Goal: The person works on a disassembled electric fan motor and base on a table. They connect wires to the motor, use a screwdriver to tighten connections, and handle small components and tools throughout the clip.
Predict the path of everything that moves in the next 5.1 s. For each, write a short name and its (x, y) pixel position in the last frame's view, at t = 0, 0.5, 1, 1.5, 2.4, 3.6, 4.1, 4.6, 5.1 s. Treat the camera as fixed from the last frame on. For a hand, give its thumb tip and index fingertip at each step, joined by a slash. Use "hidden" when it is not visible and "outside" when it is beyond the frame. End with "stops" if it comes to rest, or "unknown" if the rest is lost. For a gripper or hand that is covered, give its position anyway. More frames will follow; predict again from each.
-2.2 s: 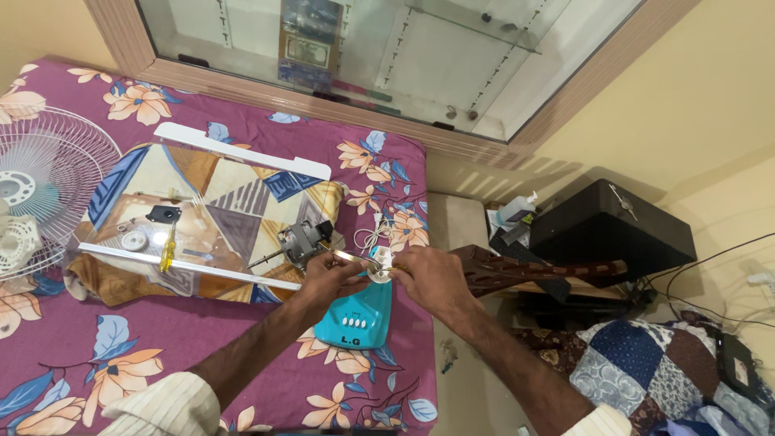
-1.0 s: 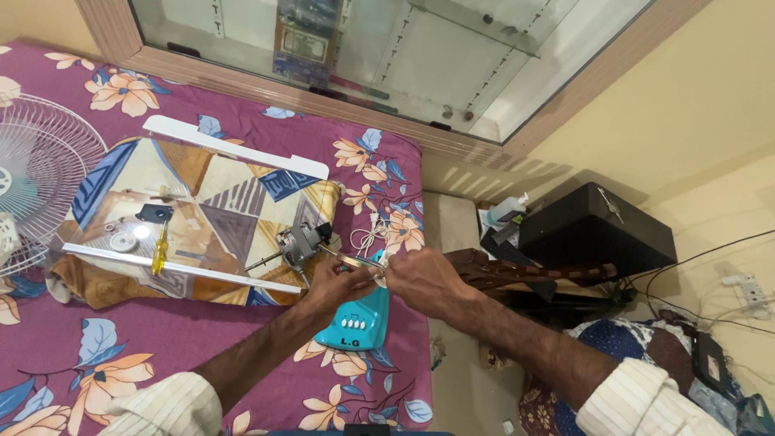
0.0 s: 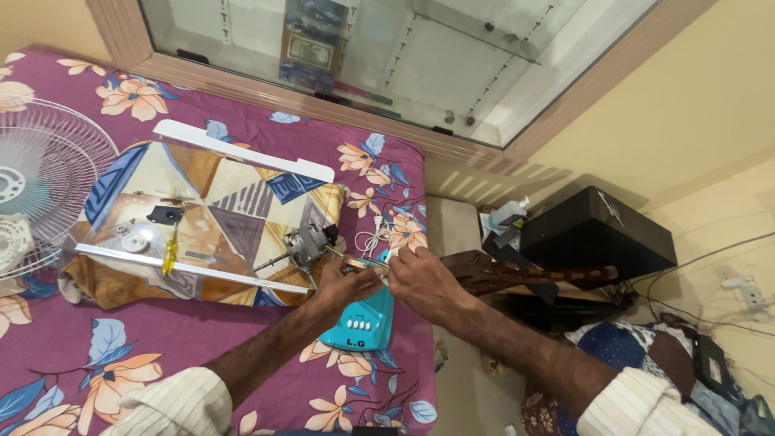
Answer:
grey metal fan motor: (309, 246) (309, 246) (309, 246) (309, 246) (309, 246) (319, 250) (277, 240) (241, 239) (238, 210)
teal fan base: (361, 312) (361, 312) (361, 312) (361, 312) (361, 312) (358, 309) (430, 314) (367, 298) (397, 255)
small amber-handled screwdriver: (380, 265) (385, 266) (403, 270) (418, 288) (413, 304) hidden hidden hidden hidden
left hand: (378, 271)/(372, 272) (379, 272)/(371, 273) (360, 257)/(363, 262) (342, 265)/(343, 269) (312, 288)/(307, 287) (326, 278)/(312, 255) (296, 264)/(294, 251) (259, 264)/(238, 236) (261, 235)/(242, 201)
right hand: (408, 283)/(407, 275) (404, 280)/(407, 275) (401, 270)/(421, 279) (405, 294)/(418, 290) (408, 277)/(403, 292) (355, 293)/(373, 267) (393, 294)/(406, 269) (345, 264)/(355, 234) (356, 261)/(348, 227)

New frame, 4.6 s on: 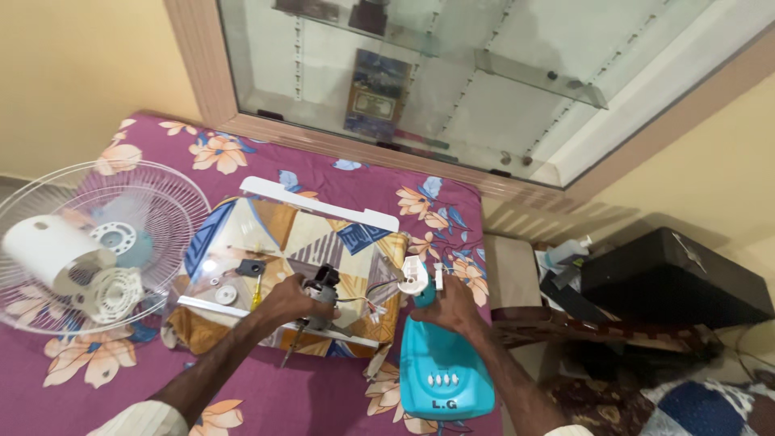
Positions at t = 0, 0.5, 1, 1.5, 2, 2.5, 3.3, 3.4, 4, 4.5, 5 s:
grey metal fan motor: (320, 294) (321, 269) (328, 275) (329, 278) (333, 294) (329, 280) (316, 300) (313, 296) (313, 276) (306, 276) (303, 273)
teal fan base: (443, 360) (476, 318) (479, 342) (473, 339) (477, 342) (484, 343) (460, 338) (454, 340) (449, 333) stops
left hand: (333, 316)/(310, 285) (338, 290)/(318, 253) (346, 270)/(340, 276) (347, 269)/(342, 275) (346, 291)/(342, 290) (344, 276)/(340, 274) (330, 294)/(301, 282) (327, 293)/(295, 280) (320, 276)/(307, 272) (318, 276)/(289, 285) (285, 277)/(272, 270)
right hand: (414, 317)/(422, 285) (427, 315)/(418, 281) (410, 294)/(424, 265) (412, 323)/(401, 285) (414, 325)/(405, 288) (419, 326)/(411, 292) (418, 325)/(418, 282) (412, 321)/(417, 279) (400, 323)/(406, 276) (410, 314)/(411, 273) (389, 270)/(387, 264)

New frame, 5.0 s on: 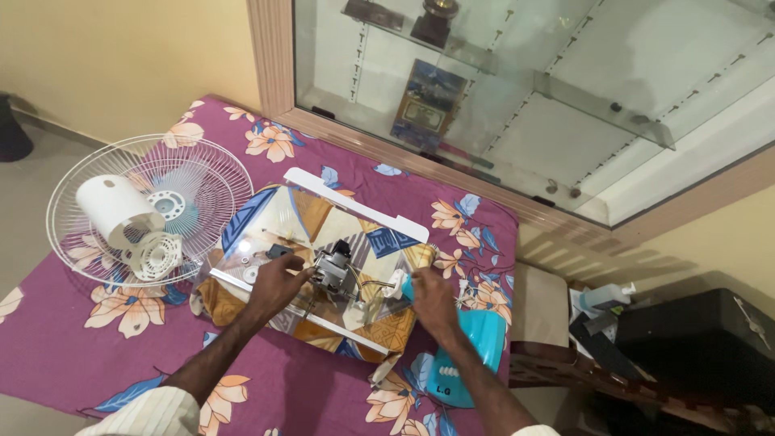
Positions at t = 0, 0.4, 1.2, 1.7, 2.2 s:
small amber-handled screwdriver: hidden (345, 284) (289, 277) (292, 281) (303, 289)
left hand: (314, 269)/(302, 260) (261, 286)/(258, 278) (261, 270)/(268, 266) (265, 278)/(268, 276) (261, 272)/(267, 265)
right hand: (415, 280)/(413, 274) (337, 286)/(335, 282) (282, 284)/(283, 280) (286, 288)/(289, 283) (294, 289)/(297, 285)

